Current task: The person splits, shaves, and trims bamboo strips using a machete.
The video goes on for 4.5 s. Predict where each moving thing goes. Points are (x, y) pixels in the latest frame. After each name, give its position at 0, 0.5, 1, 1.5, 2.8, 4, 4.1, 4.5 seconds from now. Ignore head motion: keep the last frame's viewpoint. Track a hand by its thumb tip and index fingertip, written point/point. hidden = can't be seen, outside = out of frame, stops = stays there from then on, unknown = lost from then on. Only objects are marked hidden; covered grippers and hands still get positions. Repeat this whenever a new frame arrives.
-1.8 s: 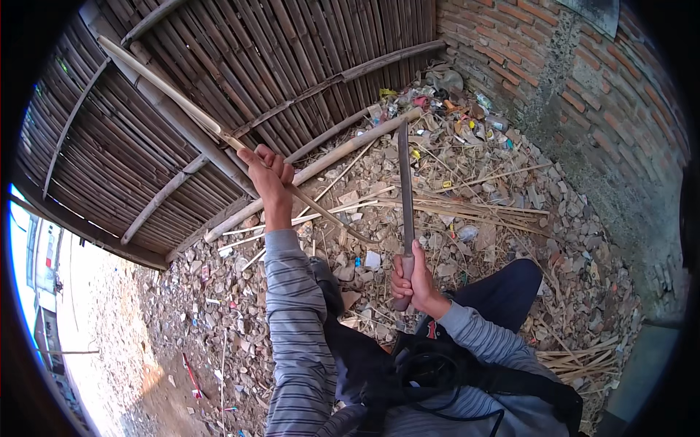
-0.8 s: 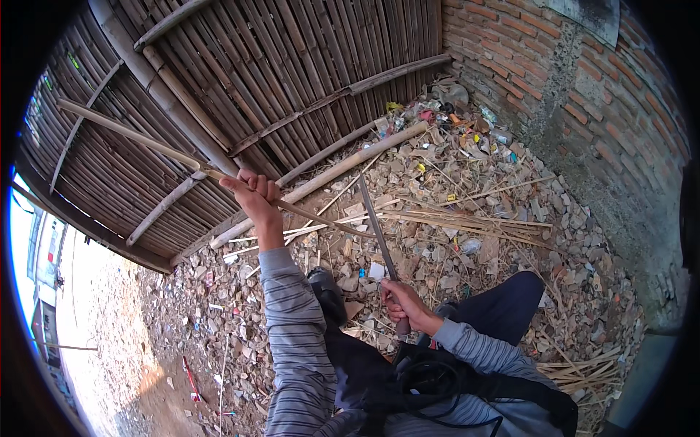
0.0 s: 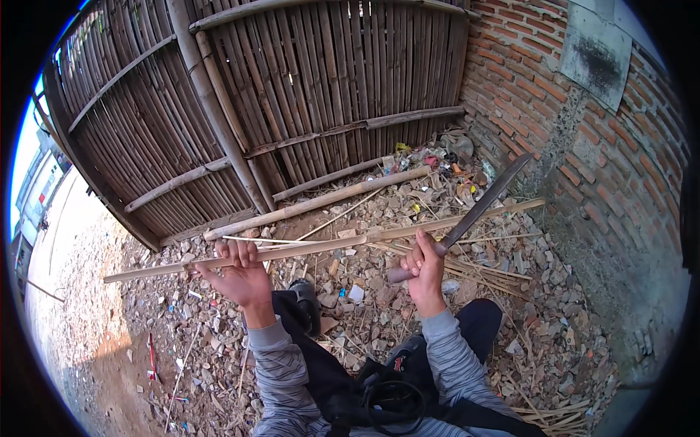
machete: (468, 221) (514, 192) (450, 127) (357, 183) (409, 198) (453, 194) (485, 196) (457, 190)
long bamboo strip: (334, 245) (387, 238) (379, 198) (381, 202) (379, 262) (398, 276) (405, 278) (400, 262)
left hand: (192, 265)/(222, 257) (334, 348)/(319, 322) (342, 275)/(352, 291) (360, 227)/(375, 254) (371, 280)/(370, 288) (372, 312)/(367, 312) (375, 314)/(372, 317) (376, 300)/(374, 313)
right hand: (422, 232)/(420, 239) (446, 214)/(447, 226) (404, 180)/(402, 189) (397, 225)/(411, 224) (424, 222)/(435, 233) (465, 220)/(472, 233) (485, 218)/(488, 236) (458, 216)/(455, 229)

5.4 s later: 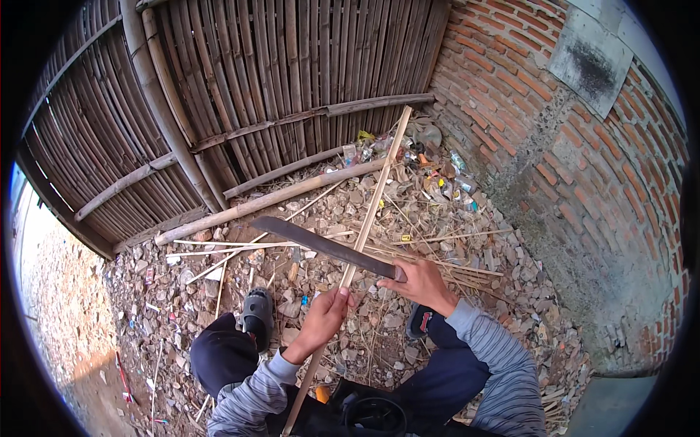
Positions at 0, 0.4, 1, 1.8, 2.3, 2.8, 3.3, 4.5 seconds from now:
machete: (341, 252) (338, 259) (338, 248) (394, 221) (333, 270) (491, 234) (441, 157) (339, 251)
long bamboo strip: (350, 273) (348, 275) (340, 281) (351, 298) (356, 291) (328, 273) (354, 271) (341, 273)
left hand: (345, 290)/(350, 307) (344, 297)/(343, 307) (339, 297)/(335, 303) (350, 312)/(345, 317) (346, 308)/(344, 316) (325, 300)/(328, 315) (349, 297)/(345, 311) (347, 279)/(345, 296)
right hand: (381, 282)/(396, 268) (381, 277)/(398, 263) (378, 270)/(389, 259) (416, 243)/(432, 250) (375, 285)/(391, 274) (495, 241)/(486, 253) (441, 211)/(448, 226) (394, 274)/(400, 267)

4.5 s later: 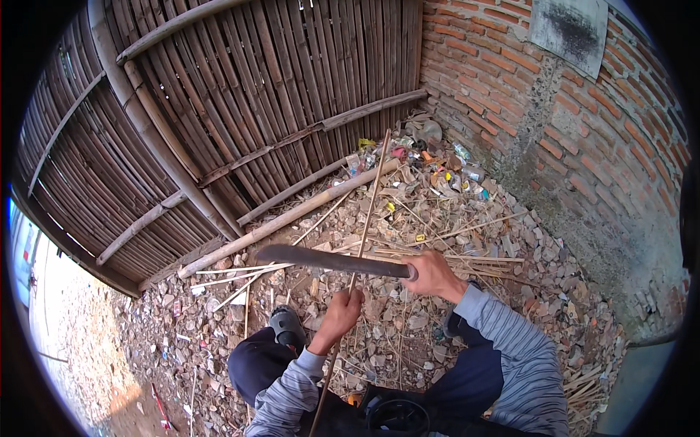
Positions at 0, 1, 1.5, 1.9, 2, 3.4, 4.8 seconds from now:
machete: (348, 263) (513, 161) (398, 251) (406, 230) (400, 225) (446, 186) (585, 175)
long bamboo strip: (353, 284) (349, 288) (368, 298) (361, 291) (358, 289) (368, 285) (475, 146)
left hand: (359, 289)/(360, 305) (355, 286)/(355, 297) (369, 294)/(371, 301) (370, 289)/(375, 297) (368, 285)/(374, 295) (372, 295)/(378, 302) (489, 152)/(487, 144)
right hand: (405, 278)/(409, 271) (464, 231)/(473, 238) (423, 273)/(429, 276) (427, 270)/(434, 273) (425, 266)/(434, 268) (457, 219)/(459, 242) (566, 218)/(546, 237)

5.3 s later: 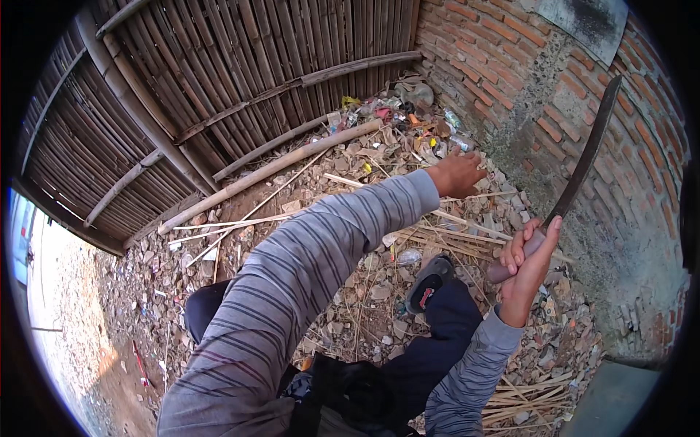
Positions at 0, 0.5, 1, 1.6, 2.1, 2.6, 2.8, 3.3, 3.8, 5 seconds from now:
machete: (572, 188) (518, 173) (472, 157) (465, 156) (388, 145) (463, 134) (484, 145) (514, 156) (474, 132) (455, 130)
long bamboo strip: hidden (219, 310) (219, 310) (188, 326) (208, 226) (379, 220) (383, 213) (402, 212) (392, 177) (405, 178)
left hand: (469, 193)/(474, 174) (213, 310)/(196, 304) (252, 362)/(241, 361) (213, 316)/(214, 318) (227, 228)/(225, 225) (335, 251)/(334, 253) (338, 245)/(337, 249) (344, 251)/(343, 249) (346, 235)/(348, 230) (375, 252)/(384, 245)
right hand: (560, 216)/(528, 234) (519, 192)/(495, 214) (474, 181)/(468, 208) (470, 185)/(464, 212) (396, 211)/(403, 225) (405, 196)/(406, 200) (430, 190)/(430, 195) (449, 190)/(446, 191) (423, 208)/(423, 206) (391, 211)/(390, 210)

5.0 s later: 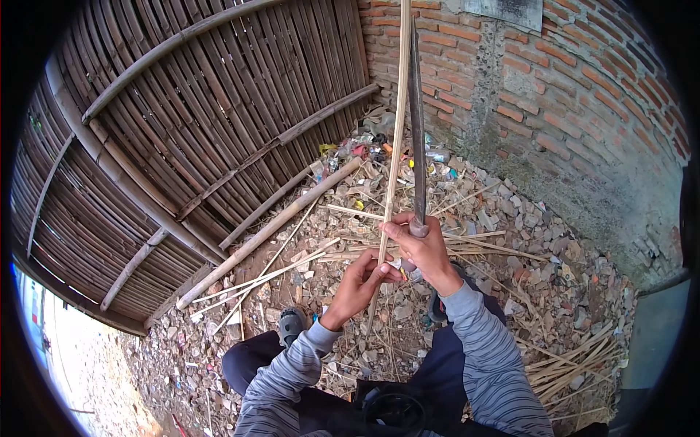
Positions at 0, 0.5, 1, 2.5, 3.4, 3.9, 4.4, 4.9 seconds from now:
machete: (419, 147) (405, 145) (339, 235) (326, 251) (513, 141) (487, 140) (426, 167) (416, 168)
long bamboo strip: (390, 197) (397, 205) (377, 216) (379, 225) hidden hidden hidden hidden
long bamboo strip: (264, 373) (264, 373) (264, 373) (264, 373) (264, 373) (264, 373) (264, 373) (244, 380)
left hand: (384, 265)/(391, 258) (368, 271)/(374, 282) (350, 280)/(353, 292) (346, 283)/(346, 286) (383, 229)/(377, 221) (281, 267)/(274, 262) (299, 413)/(290, 417) (249, 381)/(251, 385)
right hand: (387, 226)/(387, 227) (400, 219)/(401, 227) (388, 261)/(406, 246) (377, 271)/(397, 257) (499, 173)/(490, 199) (487, 181)/(483, 206) (450, 200)/(458, 223) (436, 203)/(445, 227)

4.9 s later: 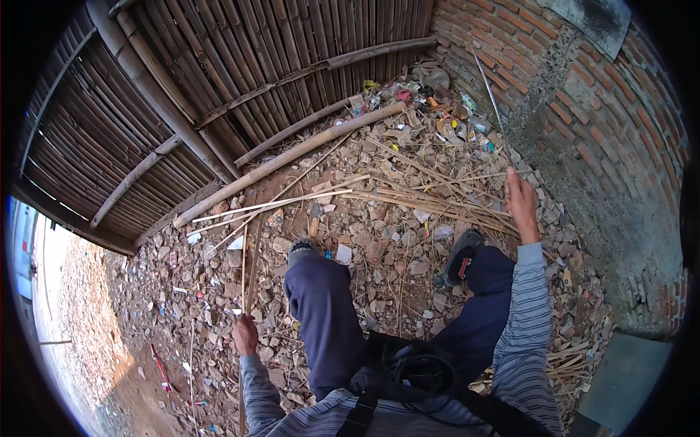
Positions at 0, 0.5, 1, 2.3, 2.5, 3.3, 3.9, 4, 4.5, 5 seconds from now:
machete: (500, 129) (482, 113) (564, 144) (388, 147) (391, 144) (387, 150) (449, 108) (469, 101) (502, 103) (429, 117)
long bamboo strip: (247, 315) (307, 189) (456, 174) (429, 175) (425, 175) (432, 174) (431, 183) (433, 185) (447, 185) (436, 170)
left hand: (249, 315)/(250, 319) (281, 234)/(274, 236) (435, 212)/(426, 206) (424, 206)/(410, 215) (420, 204)/(408, 216) (421, 207)/(414, 216) (419, 218)/(409, 229) (419, 221)/(409, 232) (441, 227)/(421, 218) (441, 201)/(437, 198)
right hand: (511, 169)/(510, 194) (493, 176)/(485, 178) (525, 163)/(518, 160) (436, 200)/(444, 196) (436, 194)/(444, 193) (445, 191)/(455, 191) (472, 166)/(474, 174) (482, 158)/(482, 169) (470, 162)/(464, 172) (469, 181)/(469, 191)

